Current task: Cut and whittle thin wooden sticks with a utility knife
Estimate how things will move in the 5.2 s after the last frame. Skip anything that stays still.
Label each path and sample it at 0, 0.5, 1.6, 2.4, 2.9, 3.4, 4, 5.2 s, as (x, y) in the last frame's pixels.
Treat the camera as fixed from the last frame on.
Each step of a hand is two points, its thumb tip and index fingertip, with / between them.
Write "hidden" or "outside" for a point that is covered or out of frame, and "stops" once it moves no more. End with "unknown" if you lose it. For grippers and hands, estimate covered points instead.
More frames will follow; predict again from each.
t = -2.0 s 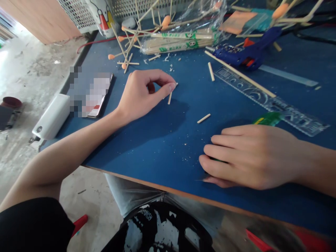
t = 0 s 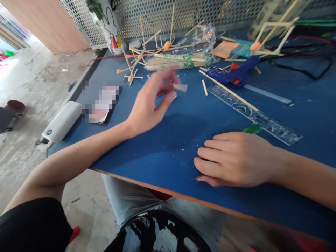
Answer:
green utility knife: (252, 130) (258, 130) hidden (254, 89) (260, 100) (261, 121) (246, 133) (252, 131)
long wooden stick: (228, 90) (228, 90) (228, 90) (225, 90) (228, 114) (217, 135) (217, 138) (218, 141)
clear stencil ruler: (252, 113) (252, 113) (252, 113) (252, 113) (248, 114) (224, 127) (223, 151) (219, 152)
short wooden stick: (180, 87) (169, 103) hidden hidden hidden hidden (160, 97) (160, 97)
short wooden stick: (205, 87) (205, 87) (174, 108) (184, 106) (168, 98) (167, 101) (166, 104) (166, 104)
left hand: (173, 99)/(186, 86) (171, 108)/(177, 91) (165, 111)/(172, 105) (175, 107)/(181, 110) (158, 99)/(165, 98) (184, 124)/(182, 116) (193, 154)/(191, 137) (180, 151)/(192, 148)
right hand: (196, 173)/(203, 167) (192, 151)/(194, 150) unknown

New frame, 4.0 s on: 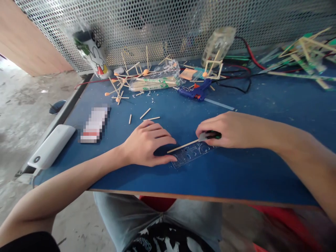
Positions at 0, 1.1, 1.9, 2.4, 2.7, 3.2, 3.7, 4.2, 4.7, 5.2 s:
green utility knife: (212, 135) (215, 133) (238, 121) (242, 112) (239, 128) (206, 139) (207, 141) (205, 141) (209, 144) (208, 143)
long wooden stick: (193, 142) (194, 144) (243, 94) (221, 83) (204, 129) (190, 144) (192, 147) (191, 147) (199, 143) (195, 146)
left hand: (177, 158)/(175, 144) (168, 157)/(177, 153) (174, 147)/(181, 120) (179, 145)/(175, 147) (170, 144)/(164, 148) (174, 162)/(170, 148) (175, 164)/(171, 147) (178, 166)/(173, 153) (182, 172)/(179, 153) (181, 171)/(180, 153)
right hand: (202, 140)/(199, 142) (202, 139)/(203, 145) (207, 124)/(212, 127) (208, 111)/(215, 121) (210, 127)/(207, 128) (196, 141)/(192, 143) (197, 144)/(198, 146) (196, 144)/(195, 146) (195, 153)/(198, 145) (196, 156)/(200, 144)

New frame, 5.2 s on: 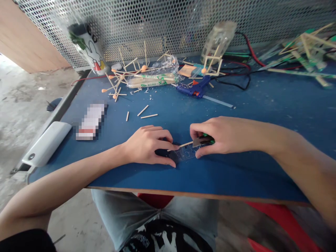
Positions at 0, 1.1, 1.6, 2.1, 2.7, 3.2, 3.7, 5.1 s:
green utility knife: (206, 140) (205, 138) (244, 107) (220, 86) (230, 84) (322, 139) hidden (239, 198)
long wooden stick: (192, 143) (191, 143) (202, 138) (201, 139) (200, 140) (197, 141) (198, 140) (204, 139)
left hand: (178, 168)/(177, 150) (176, 167)/(180, 149) (176, 167)/(180, 148) (176, 166)/(180, 148) (175, 164)/(180, 148) (174, 160)/(180, 148) (173, 159)/(178, 149) (176, 162)/(181, 151)
right hand: (193, 154)/(198, 142) (191, 146)/(197, 141) (197, 127)/(194, 113) (205, 97)/(201, 74) (218, 103)/(220, 76) (255, 142)/(234, 111) unknown

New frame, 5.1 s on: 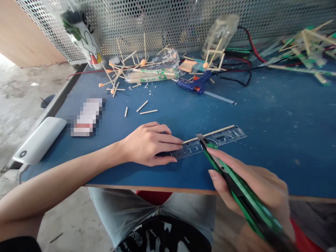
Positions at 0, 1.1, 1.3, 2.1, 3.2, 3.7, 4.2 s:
green utility knife: (243, 194) (233, 187) (234, 190) (238, 191) (221, 193) (222, 195) (228, 193)
left hand: (176, 158)/(181, 148) (177, 159)/(189, 140) (177, 158)/(189, 138) (175, 159)/(191, 136) (176, 158)/(185, 139) (176, 158)/(183, 140) (175, 157)/(180, 144)
right hand: (214, 167)/(208, 149) (208, 167)/(203, 152) (209, 168)/(207, 165) (214, 169)/(210, 169) (200, 173)/(194, 169) (202, 172)/(195, 163) (207, 173)/(205, 152)

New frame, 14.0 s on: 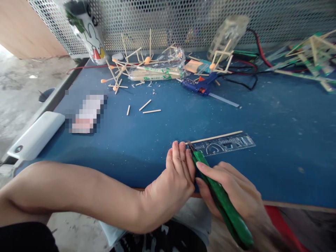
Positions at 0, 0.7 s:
left hand: (190, 173)/(191, 150) (177, 143)/(166, 142)

